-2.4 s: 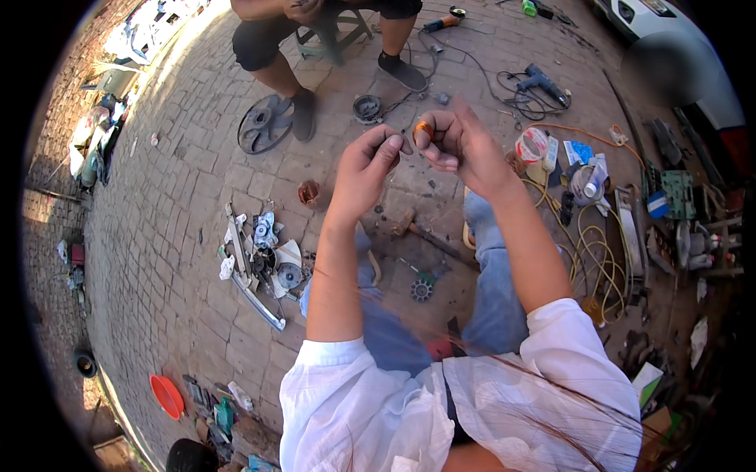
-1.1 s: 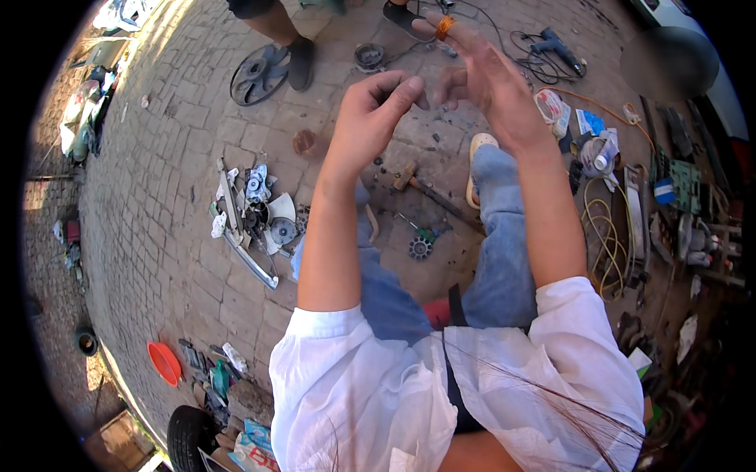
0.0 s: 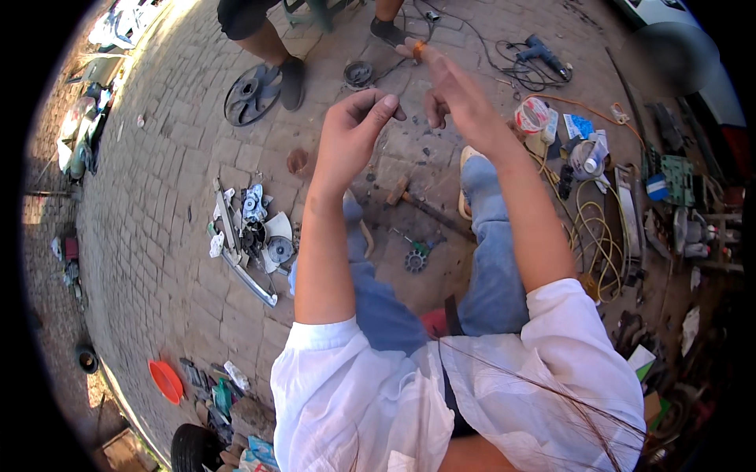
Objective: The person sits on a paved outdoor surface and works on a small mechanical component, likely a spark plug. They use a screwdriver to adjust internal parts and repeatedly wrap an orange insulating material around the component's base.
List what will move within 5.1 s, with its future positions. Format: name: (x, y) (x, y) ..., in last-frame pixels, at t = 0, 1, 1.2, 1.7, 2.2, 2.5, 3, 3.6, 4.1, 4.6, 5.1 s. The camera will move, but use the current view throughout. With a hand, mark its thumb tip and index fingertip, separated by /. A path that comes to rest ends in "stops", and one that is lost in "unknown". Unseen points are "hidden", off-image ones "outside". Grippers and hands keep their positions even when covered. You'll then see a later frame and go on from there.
small metal motor rotor: hidden (385, 120) (401, 125) (403, 110) (370, 96) (373, 96) hidden hidden (378, 131) (383, 121) (375, 117)
coil of orange copper wire: (418, 51) (428, 87) (430, 94) (434, 70) (413, 102) (414, 98) (415, 91) (406, 81) (393, 84) (421, 76) (411, 85)
left hand: (393, 99)/(397, 115) (403, 127)/(406, 116) (414, 131)/(417, 112) (407, 117)/(410, 93) (375, 101)/(377, 79) (376, 101)/(373, 80) (341, 95)/(342, 77) (394, 103)/(394, 98) (377, 117)/(401, 98) (403, 117)/(405, 96) (407, 103)/(398, 77)
right hand: (439, 61)/(401, 62) (403, 102)/(419, 110) (425, 66)/(436, 103) (447, 67)/(435, 91) (421, 96)/(416, 122) (408, 110)/(410, 119) (426, 82)/(413, 103) (415, 95)/(393, 80) (402, 109)/(390, 82) (419, 89)/(404, 77) (424, 95)/(401, 88)

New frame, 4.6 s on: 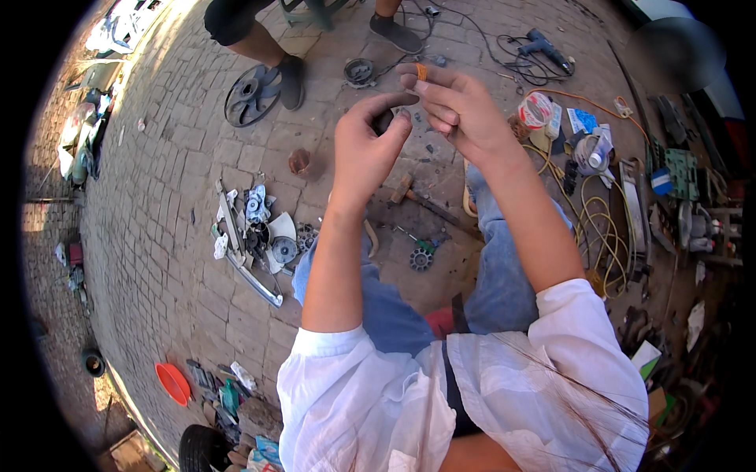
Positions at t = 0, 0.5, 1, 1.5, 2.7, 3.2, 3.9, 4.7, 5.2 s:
small metal motor rotor: (384, 120) (376, 116) (384, 121) (389, 106) (373, 112) (391, 119) (378, 130) hidden hidden
coil of orange copper wire: (422, 73) (412, 83) (412, 87) (436, 68) (410, 92) (431, 77) (436, 68) (405, 107) (398, 116)
left hand: (404, 116)/(405, 94) (408, 102)/(398, 74) (406, 113)/(401, 73) (403, 110)/(396, 74) (376, 121)/(384, 80) (399, 127)/(388, 85) (398, 128)/(396, 117) (370, 118)/(379, 107) (374, 120)/(378, 110)
right hand: (420, 86)/(404, 74) (425, 93)/(402, 86) (421, 96)/(404, 93) (434, 85)/(417, 71) (397, 126)/(400, 92) (415, 109)/(419, 78) (420, 94)/(417, 74) (414, 94)/(396, 110) (398, 125)/(388, 129)

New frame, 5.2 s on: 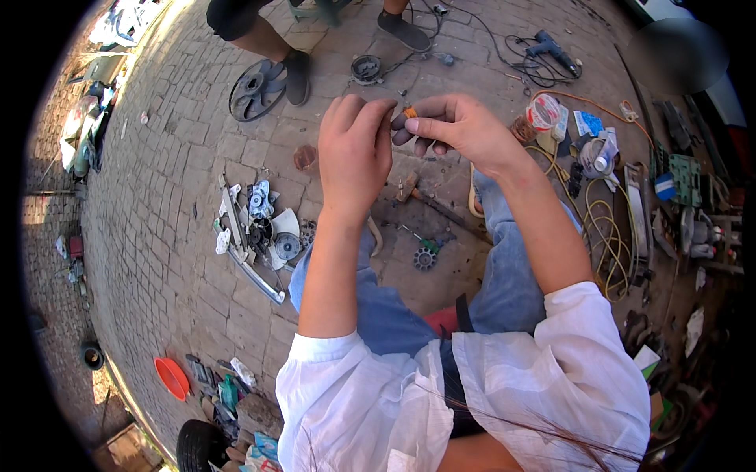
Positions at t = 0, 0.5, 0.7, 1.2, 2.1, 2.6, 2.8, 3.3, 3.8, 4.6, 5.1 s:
coil of orange copper wire: (410, 114) (410, 118) (423, 86) (419, 83) (425, 81) (420, 85) (424, 90) (415, 111) (418, 114) (446, 83) (438, 90)
left hand: (385, 118)/(390, 108) (387, 116)/(393, 104) (410, 126)/(413, 117) (395, 102)/(402, 99) (412, 110)/(409, 102) (405, 107)/(407, 98) (391, 98)/(397, 93) (385, 102)/(392, 94) (384, 104)/(391, 97) (414, 109)/(416, 100) (418, 103)/(423, 103)
right hand: (410, 124)/(400, 128) (415, 127)/(402, 132) (434, 95)/(412, 98) (440, 87)/(415, 88) (430, 93)/(409, 90) (434, 95)/(407, 91) (440, 92)/(412, 102) (438, 85)/(404, 110) (425, 94)/(403, 118) (462, 64)/(433, 76) (448, 71)/(422, 87)

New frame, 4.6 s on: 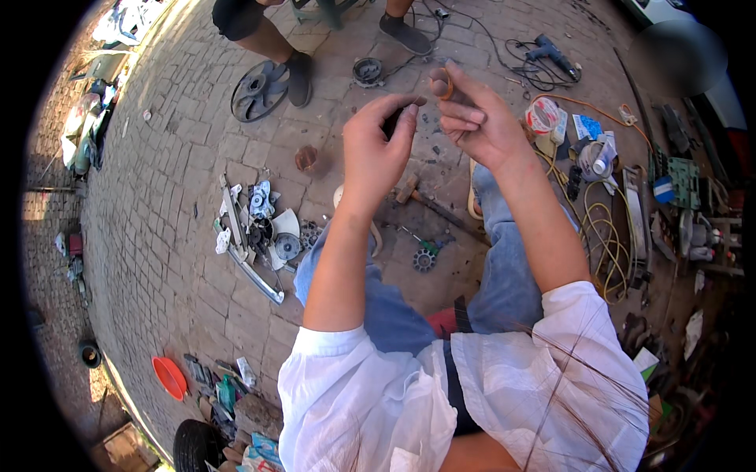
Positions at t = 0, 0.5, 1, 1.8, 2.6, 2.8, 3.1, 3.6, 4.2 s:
coil of orange copper wire: (445, 85) (438, 91) (425, 89) hidden (418, 96) (426, 87) (433, 85) (408, 101) (412, 69)
left hand: (414, 110)/(416, 101) (418, 104)/(423, 104) (420, 111)/(419, 109) (415, 106)/(415, 108) (406, 106)/(410, 108) (412, 107)/(417, 112) (419, 118)/(420, 121) (399, 108)/(404, 111) (402, 103)/(407, 106)
right hand: (461, 66)/(433, 78) (447, 73)/(422, 88) (433, 77)/(409, 85) (425, 81)/(410, 86) (431, 80)/(406, 92) (435, 72)/(415, 80) (444, 69)/(423, 78) (414, 96)/(402, 109) (444, 62)/(402, 76)

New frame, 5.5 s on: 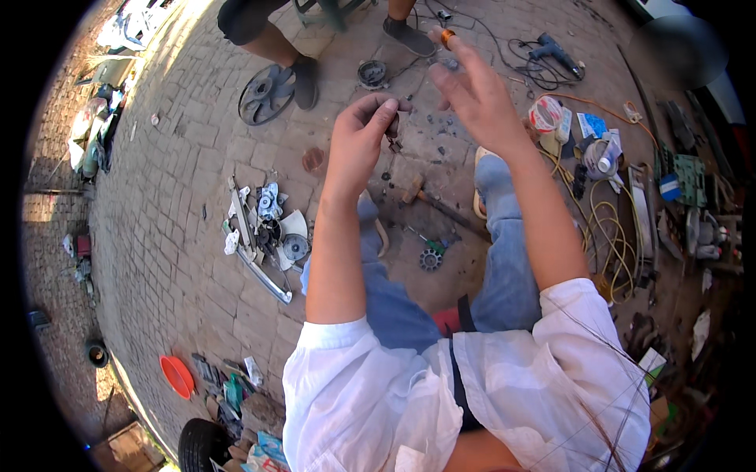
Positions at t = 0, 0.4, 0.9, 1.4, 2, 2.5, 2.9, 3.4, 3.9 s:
small metal motor rotor: (392, 138) (407, 134) (402, 105) (370, 98) (427, 129) (412, 119) (400, 112) (411, 94) (438, 109)
coil of orange copper wire: (446, 39) (442, 42) (449, 38) (426, 99) (420, 84) (431, 67) (427, 53) (443, 91) (444, 90)
left hand: (394, 101)/(406, 107) (410, 111)/(420, 106) (410, 116)/(417, 90) (384, 100)/(381, 81) (423, 113)/(421, 99) (411, 104)/(421, 112) (419, 114)/(423, 112) (398, 96)/(421, 86) (435, 114)/(433, 93)
right hand: (452, 64)/(431, 54) (500, 35)/(432, 35) (443, 77)/(449, 43) (422, 105)/(431, 108) (436, 83)/(415, 103) (437, 69)/(425, 76) (466, 49)/(418, 63) (454, 52)/(453, 100) (443, 61)/(455, 102)

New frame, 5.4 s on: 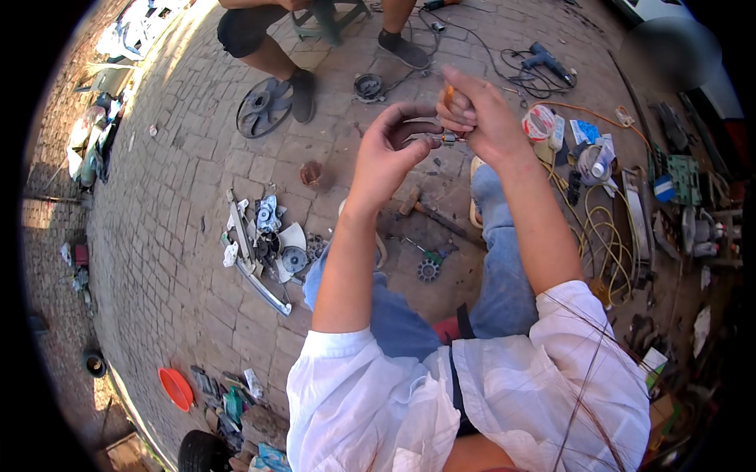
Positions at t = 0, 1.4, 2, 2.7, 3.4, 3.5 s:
small metal motor rotor: (449, 138) (422, 149) hidden hidden hidden hidden
coil of orange copper wire: (449, 96) (512, 45) (418, 96) (424, 65) (410, 112) (411, 114)
left hand: (432, 140)/(431, 112) (418, 143)/(425, 138) (418, 120)/(425, 107) (413, 122)/(423, 122) (400, 127)/(404, 101) (399, 129)/(403, 103)
right hand: (449, 69)/(471, 104) (539, 50)/(522, 35) (437, 87)/(405, 94) (432, 77)/(414, 77) (423, 121)/(408, 124) (421, 125)/(407, 127)

